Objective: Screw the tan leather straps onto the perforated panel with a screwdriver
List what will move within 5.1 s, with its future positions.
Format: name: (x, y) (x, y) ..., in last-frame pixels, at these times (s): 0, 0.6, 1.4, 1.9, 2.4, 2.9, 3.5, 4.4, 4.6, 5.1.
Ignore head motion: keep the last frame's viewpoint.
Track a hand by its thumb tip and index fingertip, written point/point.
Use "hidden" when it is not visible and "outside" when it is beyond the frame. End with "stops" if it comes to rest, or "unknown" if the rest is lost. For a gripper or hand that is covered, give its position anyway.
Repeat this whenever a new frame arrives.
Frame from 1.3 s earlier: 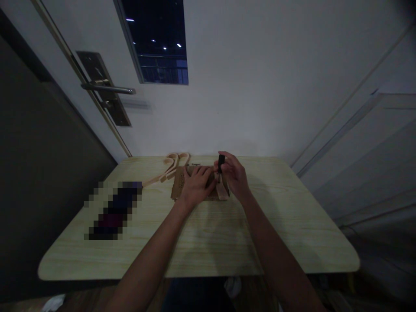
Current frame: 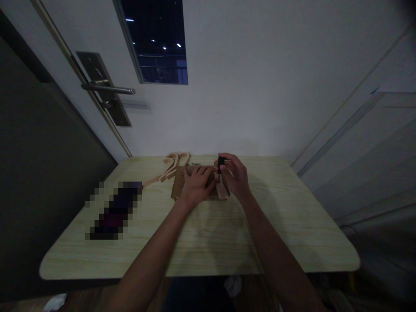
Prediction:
right hand: (219, 167)/(219, 156) (216, 168)/(221, 157) (218, 167)/(223, 154) (225, 165)/(221, 152) (227, 163)/(220, 154) (220, 164)/(222, 155) (217, 167)/(220, 156) (219, 167)/(220, 154) (217, 168)/(219, 155) (221, 164)/(221, 152)

